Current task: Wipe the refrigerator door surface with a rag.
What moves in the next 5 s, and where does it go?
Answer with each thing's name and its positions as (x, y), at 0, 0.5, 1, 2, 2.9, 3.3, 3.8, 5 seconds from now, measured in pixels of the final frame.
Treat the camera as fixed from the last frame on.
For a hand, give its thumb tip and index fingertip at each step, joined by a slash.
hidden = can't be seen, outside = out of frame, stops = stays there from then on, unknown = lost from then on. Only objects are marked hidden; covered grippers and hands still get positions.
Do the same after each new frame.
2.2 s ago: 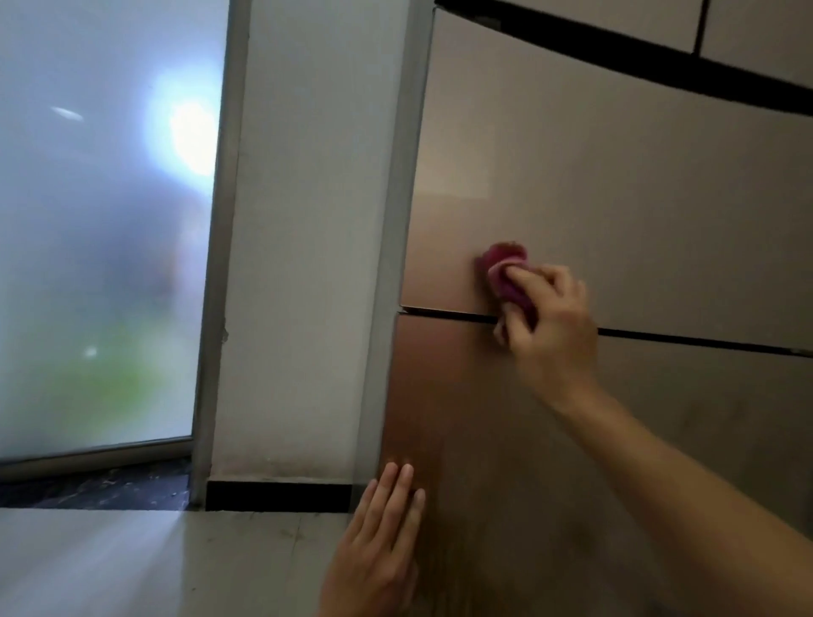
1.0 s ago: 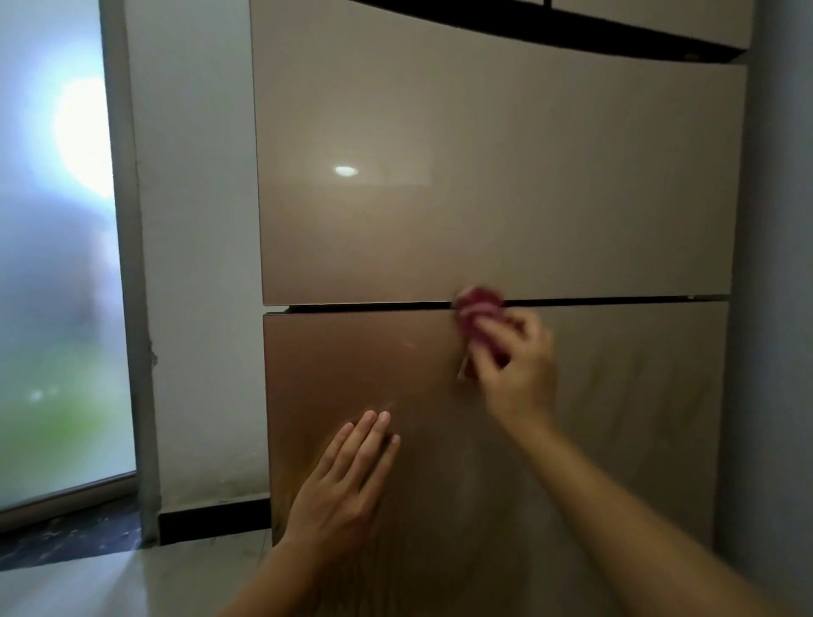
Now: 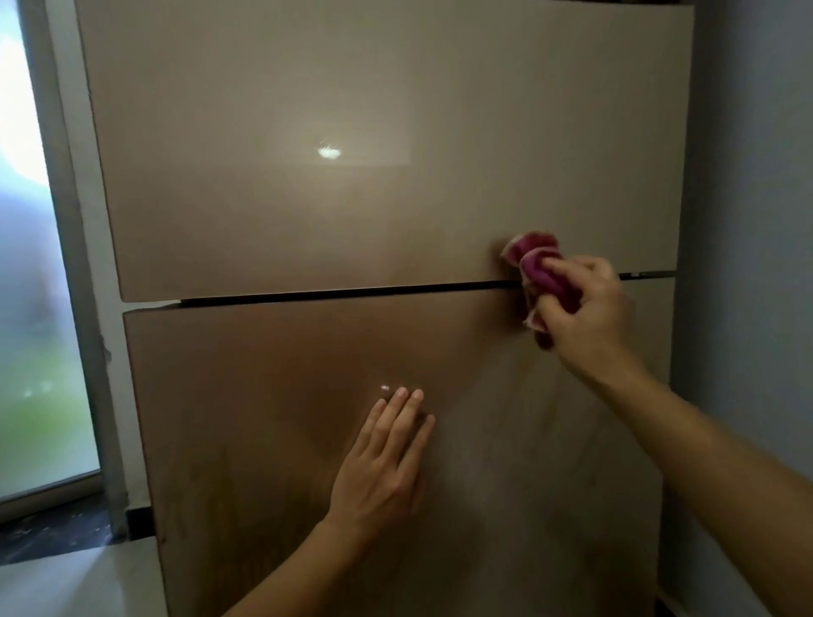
pink cleaning rag: (541, 275) (562, 320) (529, 429) (664, 280) (647, 427) (633, 440) (639, 447) (480, 544)
left hand: (422, 446)/(425, 407) (417, 452)/(426, 411) (422, 461)/(427, 413) (504, 431)/(505, 392) (502, 432)/(504, 393) (503, 430)/(504, 391) (507, 428)/(506, 389) (402, 498)/(408, 448)
right hand: (540, 288)/(543, 251) (557, 331)/(562, 301) (531, 439)/(523, 411) (666, 305)/(661, 278) (661, 444)/(642, 410) (634, 472)/(623, 435) (629, 477)/(636, 448) (494, 572)/(475, 533)

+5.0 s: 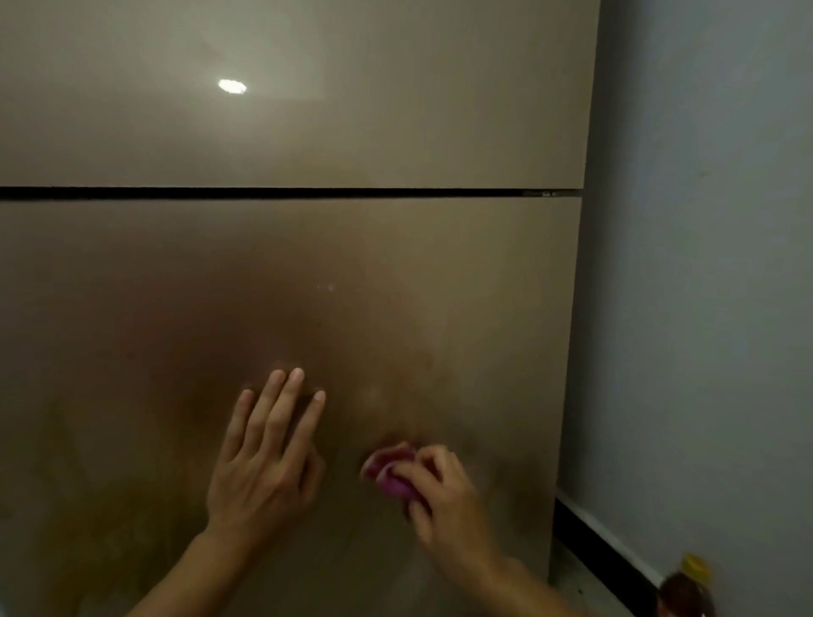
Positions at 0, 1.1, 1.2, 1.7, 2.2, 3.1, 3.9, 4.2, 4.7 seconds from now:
pink cleaning rag: (395, 472) (322, 449) (347, 428) (289, 531) (265, 558) (141, 288) (129, 533) outside outside
left hand: (308, 436)/(312, 382) (206, 459)/(210, 402) (208, 460)/(209, 401) (176, 507)/(181, 446) (163, 503)/(161, 443) (74, 567)/(48, 502) (73, 616)/(73, 545) outside/(84, 584) outside/(78, 594)
right hand: (409, 496)/(389, 462) (350, 465)/(312, 446) (372, 436)/(346, 415) (315, 535)/(284, 514) (285, 547)/(257, 532) (170, 318)/(140, 270) (145, 541)/(123, 544) outside outside

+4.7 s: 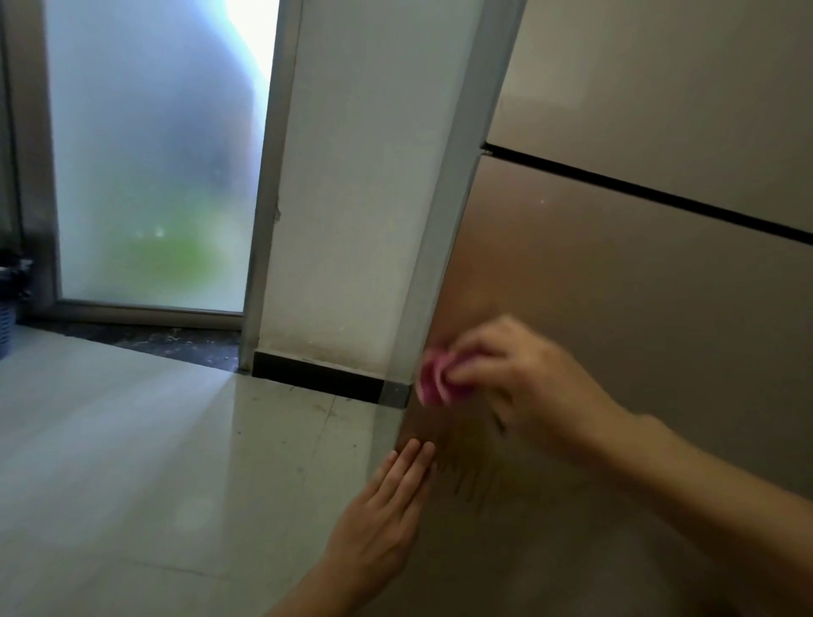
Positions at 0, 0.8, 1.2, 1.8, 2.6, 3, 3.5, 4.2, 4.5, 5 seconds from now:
pink cleaning rag: (443, 377) (505, 388) (512, 381) (454, 376) (429, 503) (589, 434) (500, 616) (641, 551) (675, 515) (807, 517)
left hand: (411, 507)/(427, 454) (417, 501)/(431, 461) (408, 525)/(422, 470) (398, 575)/(409, 523) (381, 527)/(375, 529) (438, 538)/(443, 517) (433, 537)/(450, 500) (530, 550)/(537, 526) (546, 524)/(564, 502) (602, 534)/(614, 527)
right hand: (471, 379)/(447, 370) (513, 409)/(500, 385) (526, 405)/(512, 383) (464, 408)/(450, 386) (439, 549)/(416, 537) (613, 463)/(599, 442) (509, 602)/(497, 588) (652, 567)/(655, 540) (676, 515)/(680, 509) outside

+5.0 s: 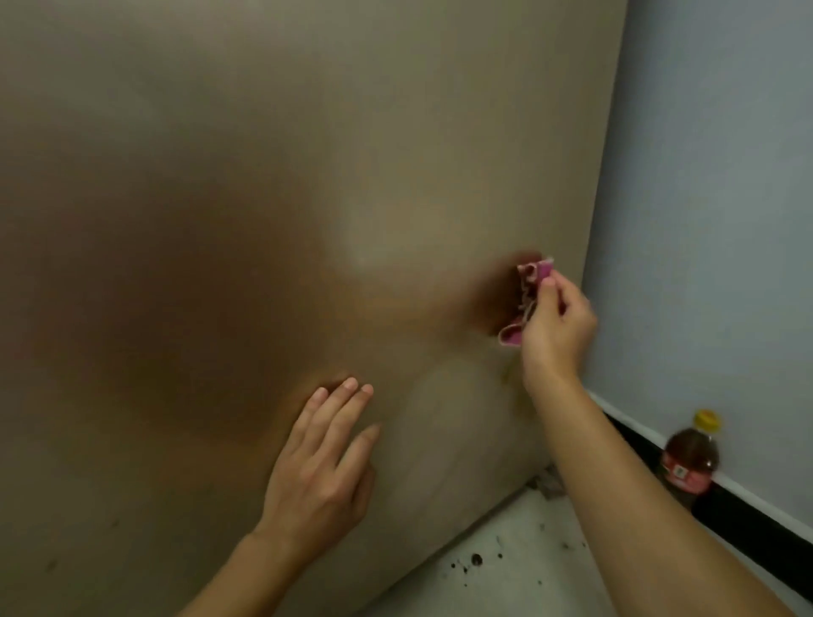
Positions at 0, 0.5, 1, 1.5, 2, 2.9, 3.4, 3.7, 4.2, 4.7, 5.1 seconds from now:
pink cleaning rag: (531, 295) (478, 403) (475, 450) (439, 459) (536, 409) (559, 392) (564, 346) (384, 505) (414, 439) (433, 331) (319, 469)
left hand: (357, 443)/(372, 424) (367, 440)/(379, 425) (399, 424)/(409, 393) (399, 421)/(408, 384) (401, 417)/(408, 384) (400, 420)/(409, 386) (394, 430)/(406, 394) (298, 499)/(322, 448) (262, 518)/(290, 461) (243, 550)/(268, 496) outside/(221, 581)
right hand: (538, 276)/(535, 268) (481, 395)/(477, 382) (472, 441)/(470, 430) (447, 446)/(449, 448) (529, 407)/(526, 404) (570, 375)/(568, 367) (575, 338)/(581, 327) (385, 503)/(381, 482) (413, 444)/(419, 419) (421, 351)/(437, 323) (344, 450)/(331, 446)

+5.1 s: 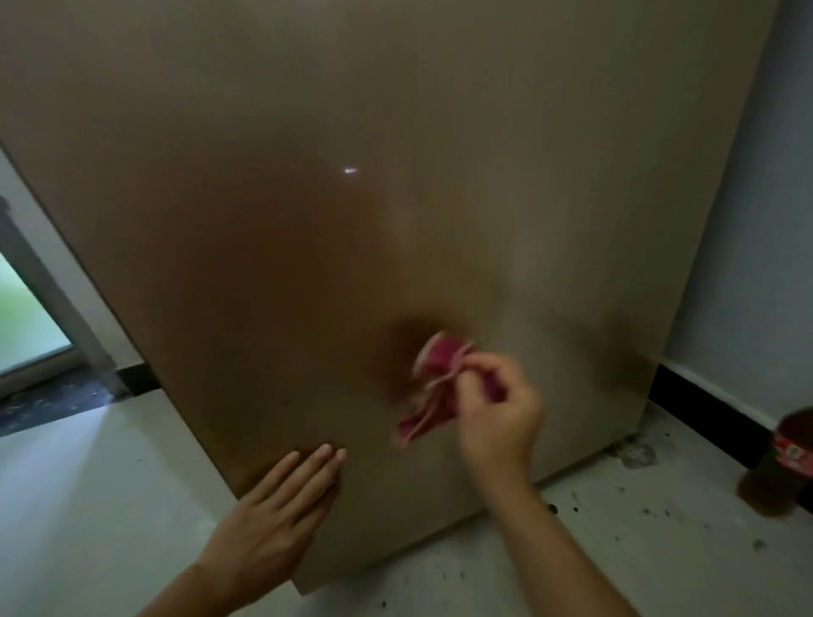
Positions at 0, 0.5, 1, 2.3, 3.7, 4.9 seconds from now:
pink cleaning rag: (441, 382) (324, 480) (335, 499) (422, 527) (515, 423) (583, 439)
left hand: (316, 512)/(348, 469) (271, 584)/(299, 533) (261, 612)/(283, 567) (249, 496)/(234, 478) (282, 545)/(266, 557) (417, 470)/(428, 449)
right hand: (462, 370)/(454, 362) (343, 471)/(318, 462) (346, 509)/(320, 495) (436, 523)/(450, 507) (511, 413)/(510, 413) (587, 423)/(586, 415)

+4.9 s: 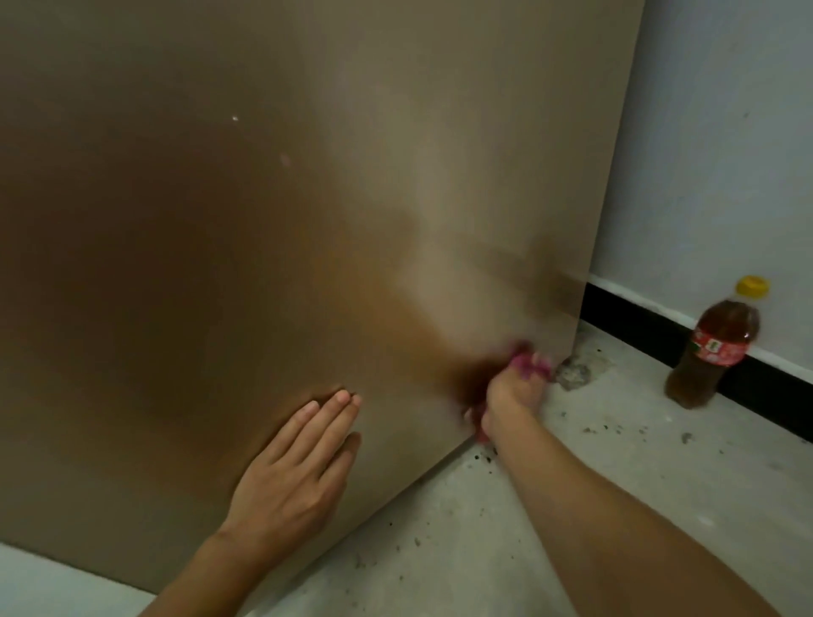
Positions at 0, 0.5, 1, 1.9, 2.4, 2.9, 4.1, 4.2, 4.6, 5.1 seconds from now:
pink cleaning rag: (521, 375) (575, 307) (571, 335) (388, 487) (385, 506) (390, 487) outside (258, 616) (234, 609) outside
left hand: (337, 458)/(349, 430) (361, 453)/(365, 442) (362, 454)/(362, 451) (190, 588)/(226, 528) (178, 613)/(212, 547) outside/(137, 598) (3, 521)/(5, 533) outside (5, 579)/(21, 555) outside
right hand: (522, 358)/(521, 350) (566, 300)/(560, 304) (559, 340)/(564, 319) (380, 491)/(378, 485) (414, 450)/(391, 463) (393, 470)/(377, 467) outside outside (249, 588)/(268, 581) outside

